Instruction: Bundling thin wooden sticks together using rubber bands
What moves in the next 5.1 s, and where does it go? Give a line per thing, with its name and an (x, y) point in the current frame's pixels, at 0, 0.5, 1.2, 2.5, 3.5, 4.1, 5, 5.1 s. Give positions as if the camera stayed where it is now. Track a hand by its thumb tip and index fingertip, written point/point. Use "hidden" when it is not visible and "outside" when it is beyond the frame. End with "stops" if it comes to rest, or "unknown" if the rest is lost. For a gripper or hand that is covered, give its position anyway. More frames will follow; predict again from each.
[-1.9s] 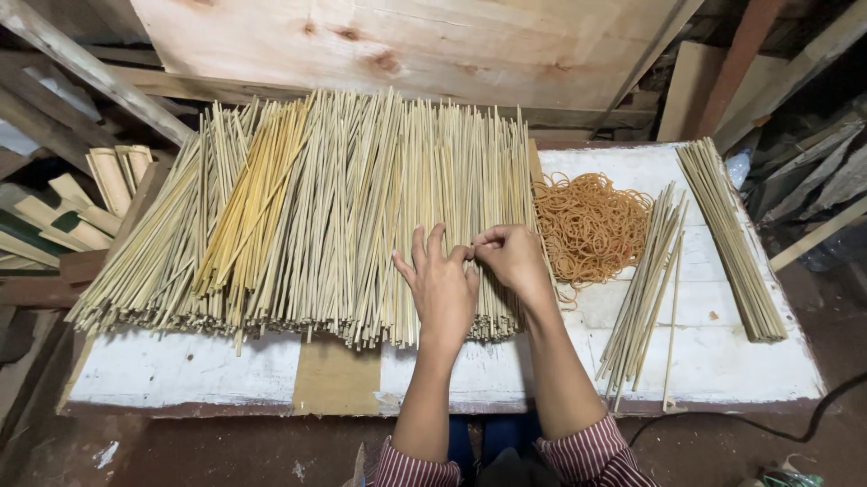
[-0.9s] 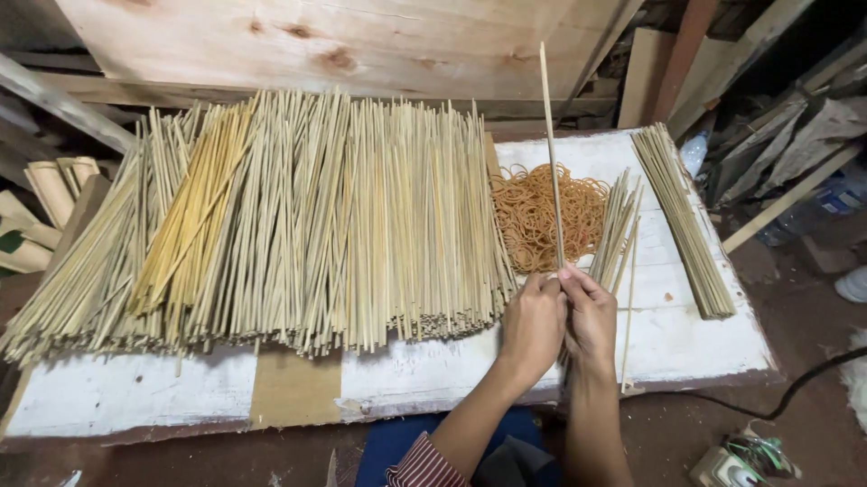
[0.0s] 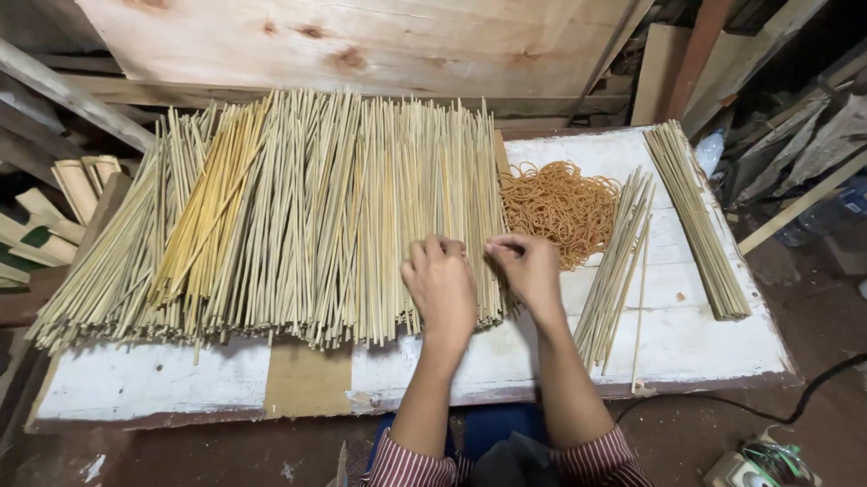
left hand: (460, 266)/(461, 255) (454, 261)/(449, 253) (447, 264)/(442, 250) (608, 336)/(611, 326) (426, 268)/(419, 258) (427, 259)/(413, 252) (591, 328)/(586, 316) (574, 313)/(570, 304)
right hand: (488, 250)/(486, 241) (463, 238)/(459, 235) (454, 241)/(459, 240) (606, 305)/(612, 294) (449, 257)/(456, 244) (436, 260)/(457, 247) (600, 300)/(615, 292) (579, 286)/(586, 276)

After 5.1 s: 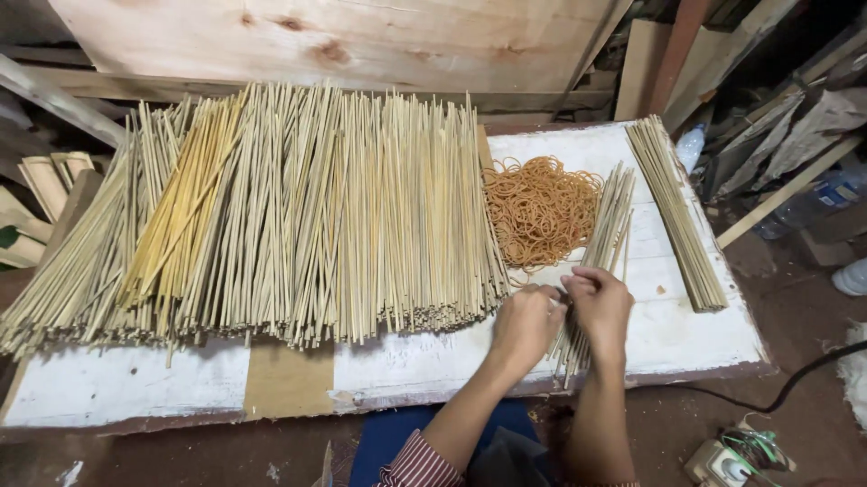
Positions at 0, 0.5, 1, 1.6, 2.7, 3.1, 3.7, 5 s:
thin wooden sticks: hidden (451, 218) (458, 201) (598, 274) hidden hidden hidden hidden
thin wooden sticks: hidden hidden hidden hidden hidden (474, 204) (591, 261) hidden
left hand: (561, 309)/(557, 300) (438, 263)/(437, 257) (452, 264)/(443, 258) (584, 323)/(590, 319) (447, 263)/(445, 253) (459, 261)/(452, 256) (588, 332)/(575, 338) (448, 263)/(444, 253)
right hand: (565, 282)/(573, 271) (453, 250)/(462, 236) (457, 242)/(463, 233) (586, 302)/(597, 288) (453, 251)/(466, 238) (475, 246)/(478, 235) (585, 302)/(596, 285) (457, 256)/(469, 241)

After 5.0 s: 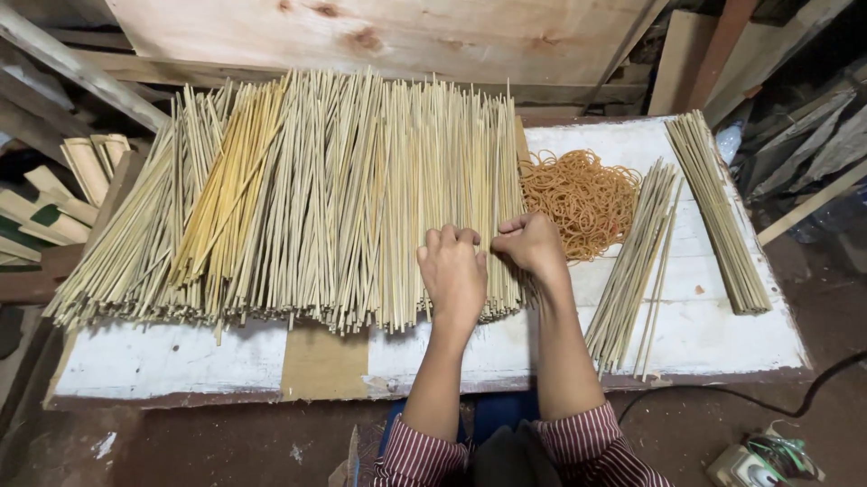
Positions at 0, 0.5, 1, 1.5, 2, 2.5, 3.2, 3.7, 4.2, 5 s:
thin wooden sticks: hidden (489, 210) (525, 185) (636, 273) hidden hidden hidden hidden hidden hidden
thin wooden sticks: hidden hidden hidden hidden hidden (514, 206) (526, 191) (634, 265) hidden hidden
left hand: (481, 257)/(478, 247) (485, 257)/(478, 248) (517, 266)/(511, 261) (622, 334)/(621, 328) (550, 273)/(547, 273) (509, 253)/(503, 245) (520, 251)/(513, 249) (613, 307)/(613, 310) (594, 288)/(587, 290) (505, 250)/(498, 245)
right hand: (489, 250)/(501, 236) (481, 250)/(501, 230) (516, 247)/(522, 229) (623, 309)/(634, 295) (539, 248)/(537, 234) (507, 234)/(519, 225) (522, 227)/(523, 220) (621, 289)/(633, 276) (592, 273)/(594, 265) (506, 232)/(512, 236)

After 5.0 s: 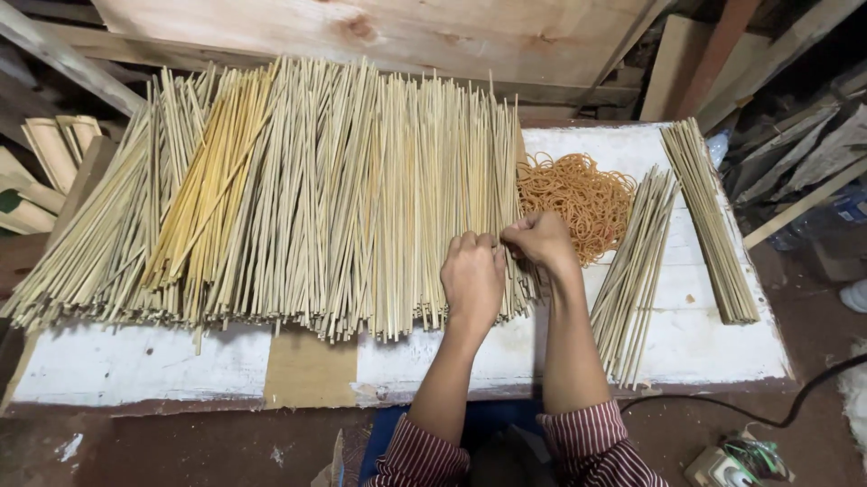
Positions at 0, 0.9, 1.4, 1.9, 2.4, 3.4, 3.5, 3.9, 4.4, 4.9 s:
thin wooden sticks: (499, 200) (565, 210) (630, 273) hidden hidden hidden hidden hidden hidden hidden
thin wooden sticks: hidden hidden hidden hidden (475, 210) (479, 178) (498, 168) (635, 276) hidden hidden
left hand: (501, 257)/(495, 251) (552, 284)/(553, 278) (626, 310)/(623, 309) (523, 264)/(522, 259) (469, 264)/(470, 251) (479, 268)/(480, 263) (488, 268)/(488, 263) (621, 333)/(625, 321) (536, 292)/(535, 285) (411, 253)/(413, 242)
right hand: (502, 238)/(508, 242) (553, 261)/(556, 248) (620, 322)/(625, 307) (521, 262)/(520, 250) (479, 248)/(476, 238) (481, 241)/(480, 230) (488, 243)/(489, 232) (622, 314)/(632, 308) (538, 276)/(540, 264) (424, 249)/(429, 233)

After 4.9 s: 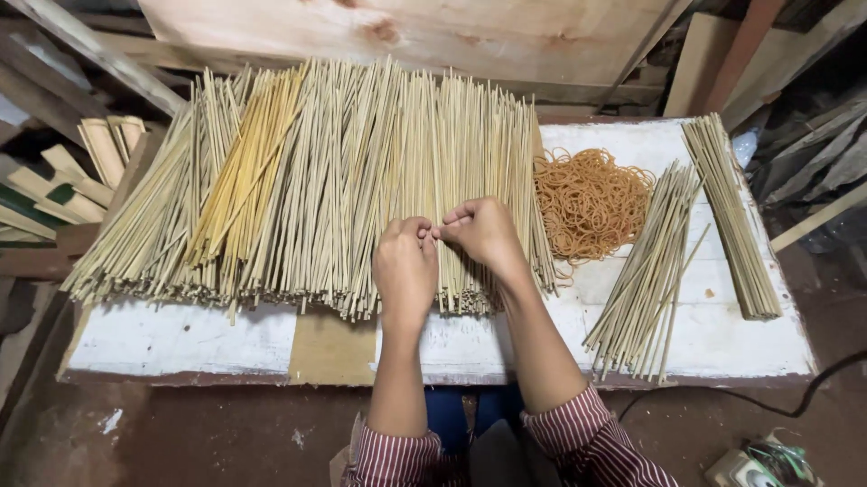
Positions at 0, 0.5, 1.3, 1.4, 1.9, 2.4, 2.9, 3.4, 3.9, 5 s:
thin wooden sticks: hidden (446, 198) (567, 200) (609, 233) hidden hidden hidden hidden hidden hidden
thin wooden sticks: hidden hidden hidden hidden hidden hidden (480, 184) (620, 247) hidden hidden
left hand: (427, 242)/(429, 233) (443, 244)/(441, 237) (560, 276)/(555, 269) (598, 294)/(598, 291) (589, 306)/(593, 288) (443, 250)/(446, 236) (443, 230)/(440, 215) (601, 302)/(604, 293) (568, 282)/(573, 272) (445, 238)/(446, 228)
right hand: (440, 239)/(444, 224) (451, 229)/(455, 218) (550, 265)/(556, 246) (591, 289)/(599, 271) (589, 289)/(592, 273) (454, 244)/(462, 220) (474, 248)/(477, 232) (596, 301)/(603, 278) (569, 279)/(566, 262) (451, 247)/(464, 227)

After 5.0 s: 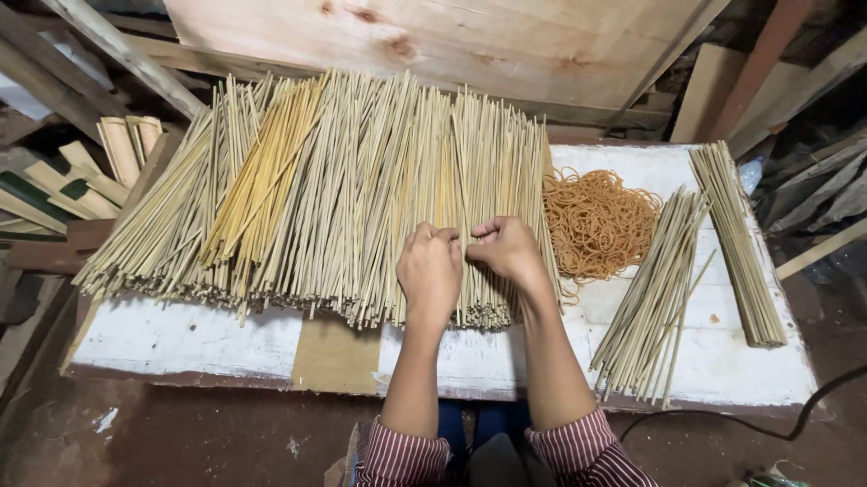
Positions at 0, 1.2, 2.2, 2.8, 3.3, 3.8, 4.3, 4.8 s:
thin wooden sticks: hidden hidden (470, 211) (645, 288) hidden hidden hidden hidden
left hand: (456, 248)/(458, 239) (580, 311)/(585, 303) (453, 251)/(458, 241) (627, 345)/(624, 340) (527, 272)/(531, 268) (457, 248)/(456, 243) stops
right hand: (462, 257)/(475, 239) (581, 296)/(580, 281) (464, 245)/(478, 232) (629, 321)/(644, 309) (533, 259)/(532, 249) (466, 247)/(468, 246) (460, 246)/(470, 249) (470, 240)/(475, 243)

